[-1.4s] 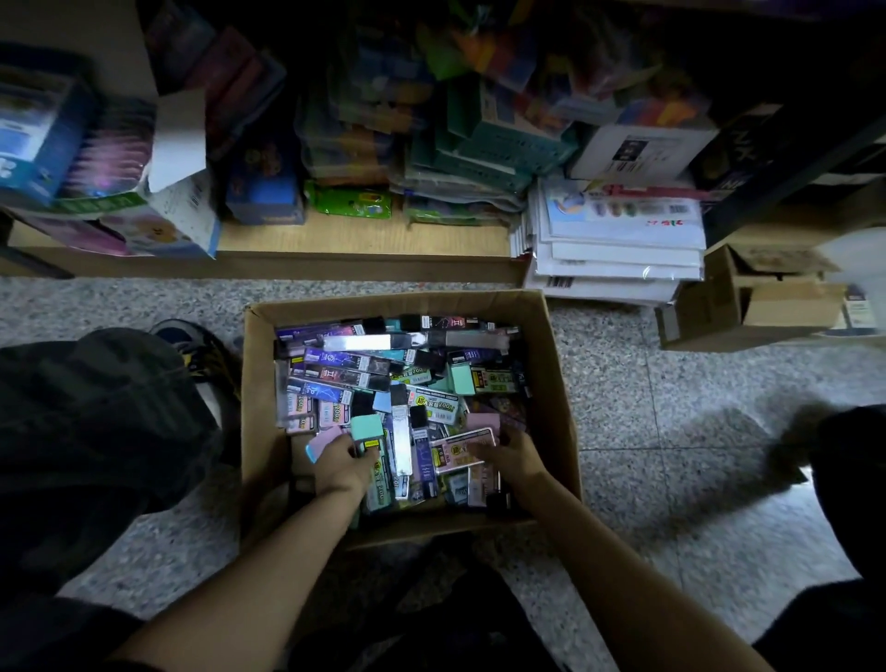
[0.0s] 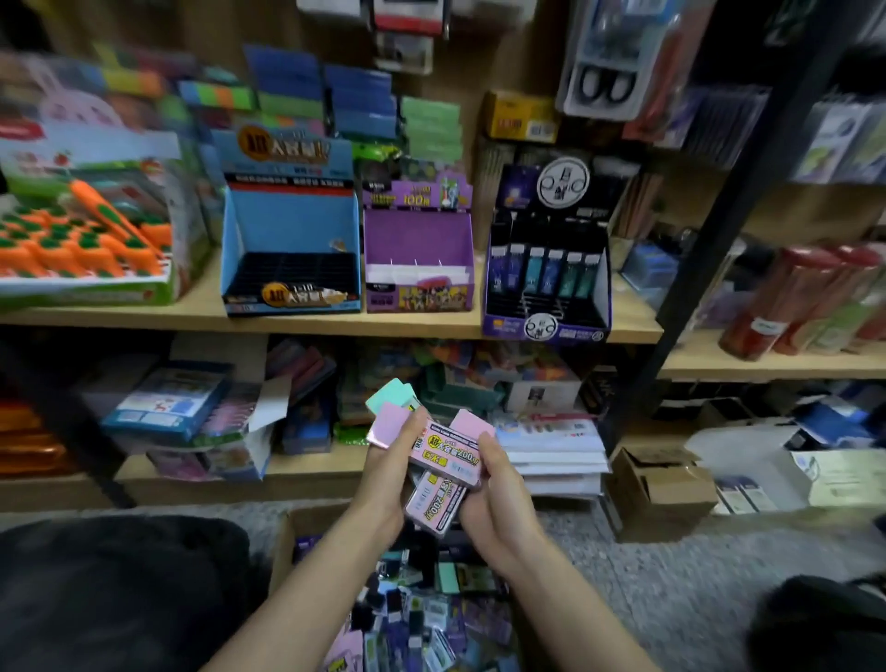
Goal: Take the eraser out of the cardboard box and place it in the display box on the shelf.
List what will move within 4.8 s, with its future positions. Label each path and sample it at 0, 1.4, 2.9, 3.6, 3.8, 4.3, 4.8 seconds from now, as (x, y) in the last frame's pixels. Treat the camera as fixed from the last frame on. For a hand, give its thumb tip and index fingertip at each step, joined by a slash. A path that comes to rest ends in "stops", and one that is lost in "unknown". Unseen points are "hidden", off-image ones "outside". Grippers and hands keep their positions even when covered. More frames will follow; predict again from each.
pink lead refill case: (443, 488) (312, 190) (328, 223) hidden hidden hidden hidden
pink lead refill case: (429, 446) (200, 218) (232, 211) (249, 229) (281, 163) (308, 194) (310, 205)
mint green lead refill case: (395, 400) (177, 225) (248, 286) (229, 250) (258, 279) (253, 282) (255, 273)
left hand: (429, 415)/(432, 426) (204, 227)/(215, 232) (248, 217)/(253, 234) (245, 220)/(265, 234) (234, 229)/(249, 232) (231, 232)/(244, 235) (235, 222)/(243, 221)
right hand: (472, 439)/(450, 431) (314, 164)/(318, 159) (334, 193)/(335, 192) (256, 220)/(259, 227) (301, 141)/(306, 147) (318, 188)/(322, 186) (327, 192)/(328, 186)

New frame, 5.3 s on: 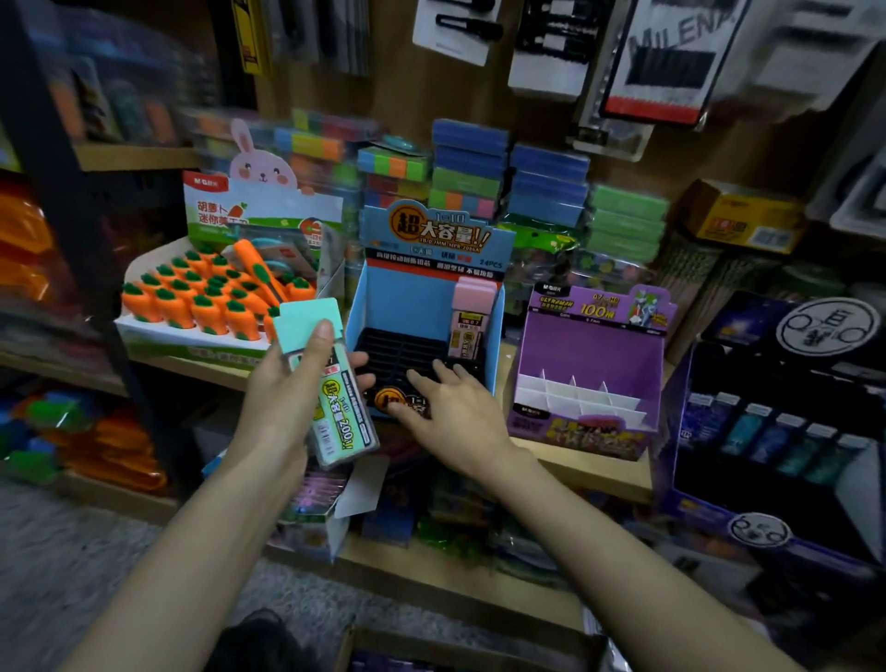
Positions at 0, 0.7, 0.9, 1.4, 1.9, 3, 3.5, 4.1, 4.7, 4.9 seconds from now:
mint green lead refill case: (330, 385) (411, 346) (445, 251) (422, 302) (423, 309) hidden hidden hidden hidden hidden
mint green lead refill case: hidden (356, 388) (352, 376) (344, 379) (367, 383) (423, 312) stops
left hand: (329, 319)/(341, 319) (362, 336)/(377, 357) (350, 328)/(365, 339) (333, 318)/(355, 325) (366, 325)/(383, 346) (394, 423)/(381, 373) (396, 429)/(382, 370) (419, 518)/(423, 488) outside outside
right hand: (390, 401)/(411, 364) (427, 286)/(427, 293) (467, 212)/(469, 214) (423, 266)/(426, 263) (432, 271)/(433, 267) (414, 275)/(419, 272) (415, 274)/(421, 267) (511, 419)/(501, 408) outside outside

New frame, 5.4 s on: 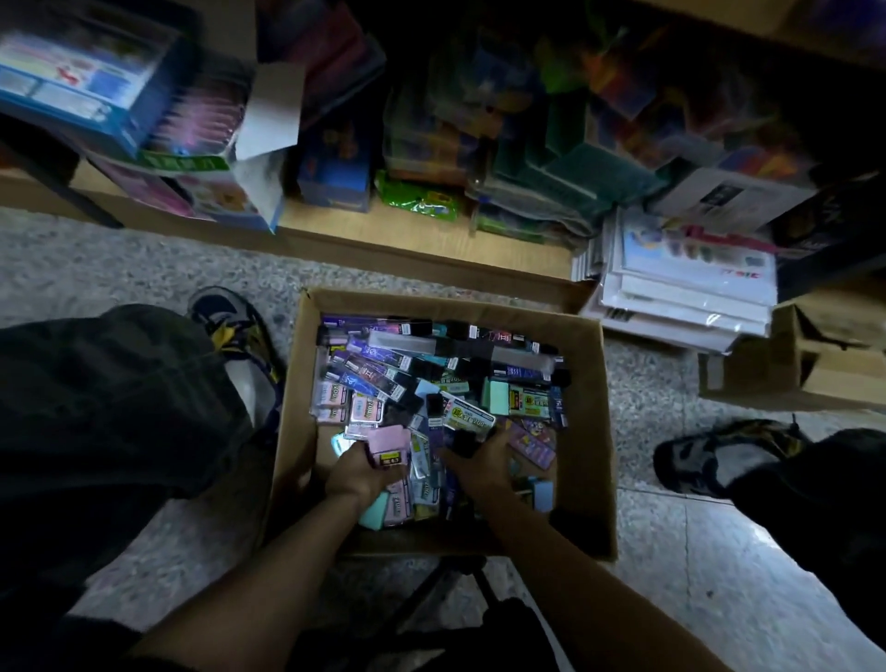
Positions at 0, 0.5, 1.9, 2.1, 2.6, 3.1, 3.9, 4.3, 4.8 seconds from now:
pink lead refill case: (389, 454) (385, 446) outside hidden hidden hidden hidden hidden hidden
dark blue lead tube: hidden (485, 437) (728, 179) outside outside outside outside hidden hidden
left hand: (404, 475)/(388, 458) (401, 455)/(388, 446) (707, 17)/outside unknown
right hand: (438, 452)/(484, 428) (483, 460)/(489, 453) (752, 49)/(722, 62) unknown

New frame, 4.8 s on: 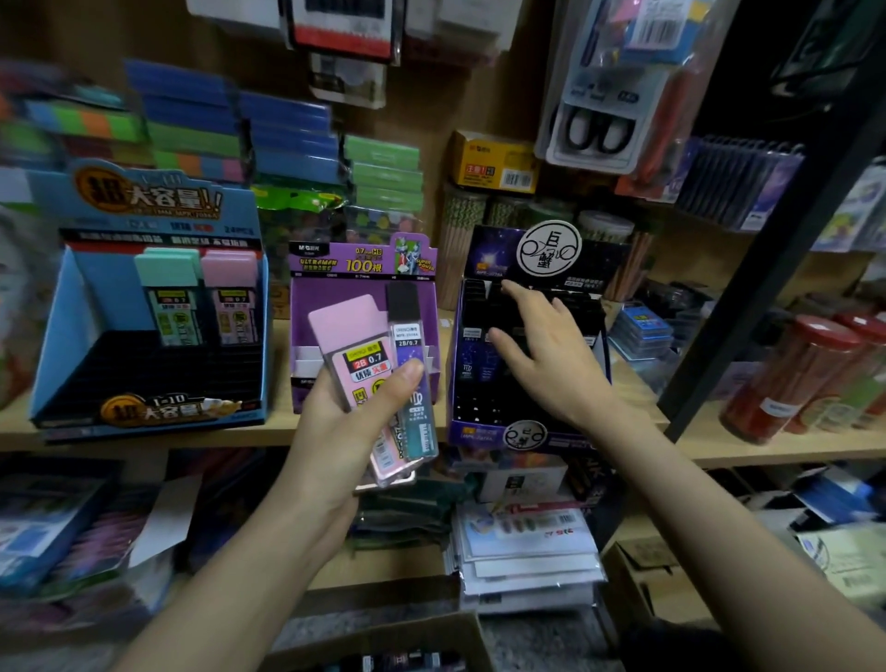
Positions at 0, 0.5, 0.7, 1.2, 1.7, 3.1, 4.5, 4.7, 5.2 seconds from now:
pink lead refill case: (364, 384) (416, 382) (392, 382) (367, 387) (374, 390) (202, 297) hidden hidden hidden
pink lead refill case: hidden (444, 343) (408, 335) (386, 334) (393, 338) (17, 391) (209, 310) (225, 310) (229, 314)
purple and teal lead tube: (411, 371) (469, 363) (574, 287) (515, 347) (513, 353) hidden hidden hidden hidden
left hand: (418, 374)/(411, 344) (456, 362)/(453, 347) (411, 346)/(419, 345) (386, 349)/(399, 342) (394, 357)/(401, 347) outside/(7, 335) (177, 413)/(171, 366) (169, 406)/(172, 368) (142, 419)/(157, 385)
right hand: (491, 328)/(501, 277) (475, 329)/(478, 321) (597, 254)/(606, 247) (525, 330)/(532, 318) (522, 338)/(524, 329) (206, 265)/(210, 250) (201, 279)/(204, 263) (223, 282)/(224, 262) (230, 328)/(220, 296)

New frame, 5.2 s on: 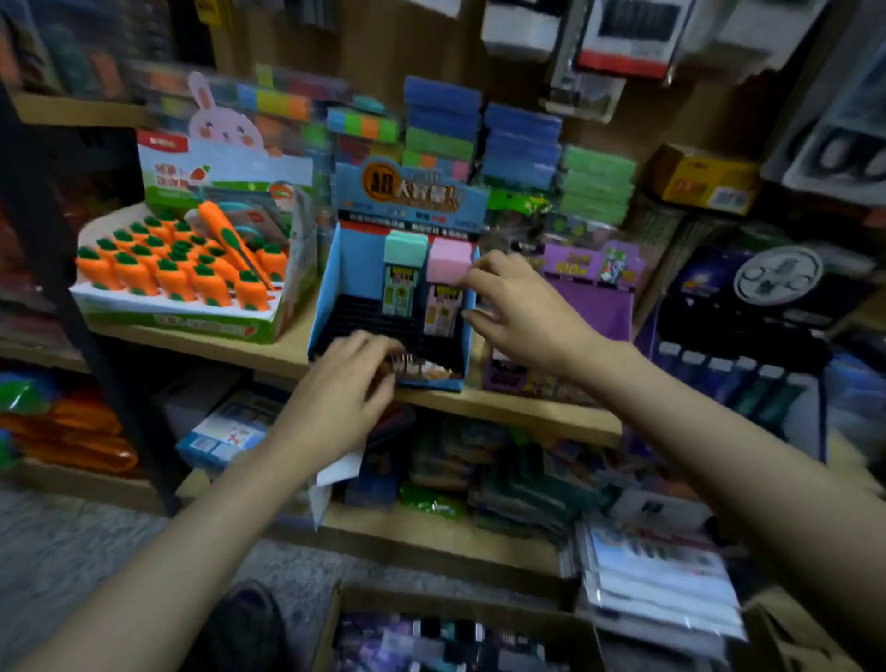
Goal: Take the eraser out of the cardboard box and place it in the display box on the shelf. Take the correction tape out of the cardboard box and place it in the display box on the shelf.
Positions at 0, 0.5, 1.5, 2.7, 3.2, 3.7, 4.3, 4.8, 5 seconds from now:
dark green lead tube: hidden hidden hidden hidden hidden hidden hidden (487, 662) (482, 642)
left hand: (391, 368)/(400, 343) (423, 637)/(430, 627) outside/(394, 649) outside/(423, 657) outside outside outside outside outside
right hand: (464, 306)/(456, 278) (542, 660)/(533, 643) outside/(435, 630) outside/(520, 652) outside outside outside outside outside

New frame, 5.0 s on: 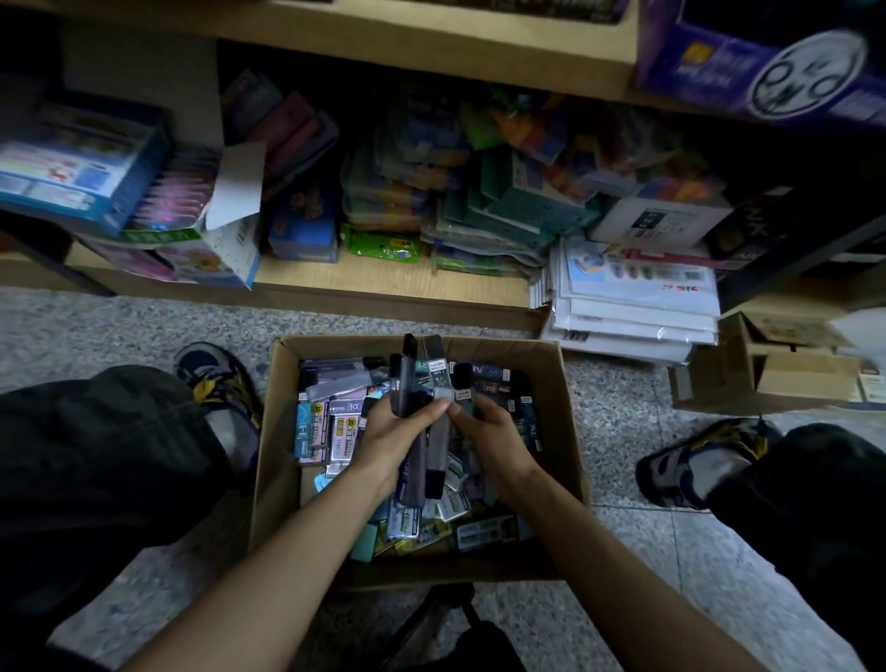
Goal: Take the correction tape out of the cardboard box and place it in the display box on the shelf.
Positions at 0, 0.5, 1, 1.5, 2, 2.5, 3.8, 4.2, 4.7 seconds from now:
teal lead tube: (464, 391) (530, 342) (880, 71) outside outside outside stops
dark green lead tube: (438, 371) (458, 328) (524, 33) outside outside outside outside outside outside
bunch of black-capped lead tubes: (413, 432) (414, 382) (416, 148) outside outside outside outside outside outside
left hand: (448, 403)/(434, 398) (463, 351)/(444, 338) (532, 91)/(457, 56) outside outside outside outside outside outside
right hand: (446, 406)/(437, 406) (518, 345)/(507, 359) outside outside outside outside outside outside outside

